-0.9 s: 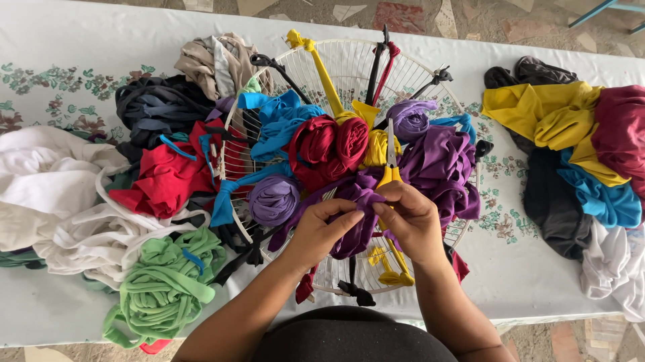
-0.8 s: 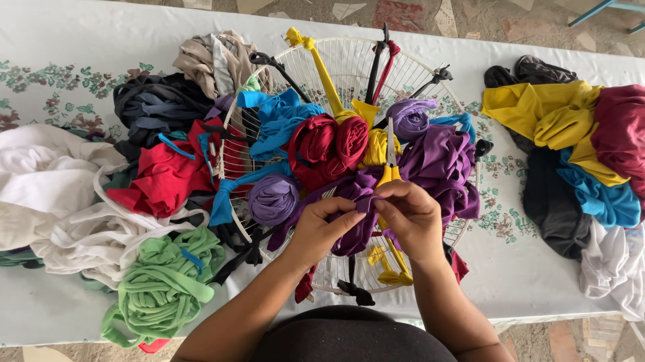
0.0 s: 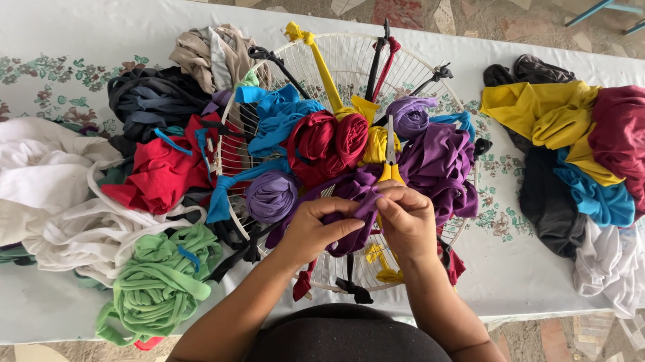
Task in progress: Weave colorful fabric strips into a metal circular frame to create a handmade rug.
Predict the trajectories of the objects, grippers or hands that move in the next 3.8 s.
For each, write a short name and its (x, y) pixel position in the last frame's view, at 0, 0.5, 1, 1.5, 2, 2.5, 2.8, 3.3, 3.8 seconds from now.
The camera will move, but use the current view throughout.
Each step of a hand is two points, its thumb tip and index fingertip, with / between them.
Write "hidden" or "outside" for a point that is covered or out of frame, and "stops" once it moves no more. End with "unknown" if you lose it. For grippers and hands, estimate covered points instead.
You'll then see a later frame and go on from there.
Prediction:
yellow-handled scissors: (391, 163) (391, 163) (391, 163) (391, 163) (400, 180) (413, 178) (417, 172) (401, 186) (375, 223)
purple fabric strip: (367, 206) (362, 206) (359, 204) (357, 199) (348, 196) (366, 214) (366, 209) (344, 203) (343, 189)
left hand: (359, 226)/(362, 214) (353, 226)/(356, 214) (357, 215)/(356, 206) (352, 209)/(353, 207) (342, 203)/(345, 198) (366, 228)/(365, 221) (364, 224)/(360, 210) (352, 220)/(358, 189) (344, 210)/(346, 172)
right hand: (382, 204)/(380, 199) (376, 201)/(387, 187) (369, 199)/(369, 200) (412, 183)/(413, 177) (405, 214)/(413, 180) (377, 212)/(389, 178) (381, 201)/(393, 170) (384, 217)/(383, 183) (372, 253)/(375, 216)

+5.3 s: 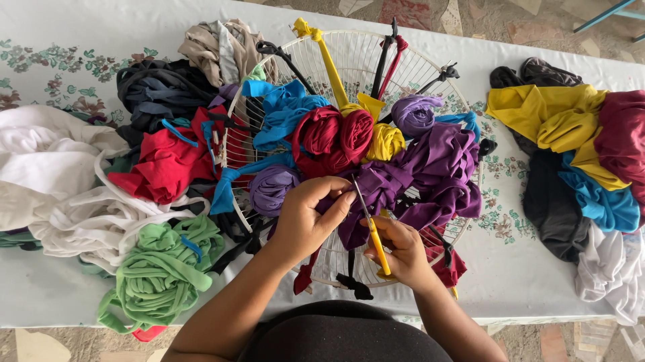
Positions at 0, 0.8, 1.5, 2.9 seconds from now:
yellow-handled scissors: (371, 224) (377, 228) (383, 232) (390, 242)
purple fabric strip: (349, 197) (353, 202) (355, 214) (346, 228)
left hand: (353, 198)/(349, 189) (359, 208)/(357, 199) (360, 223)/(358, 213) (348, 240)/(345, 236)
right hand: (362, 256)/(366, 222) (369, 265)/(372, 222) (379, 272)/(383, 227) (401, 268)/(385, 241)

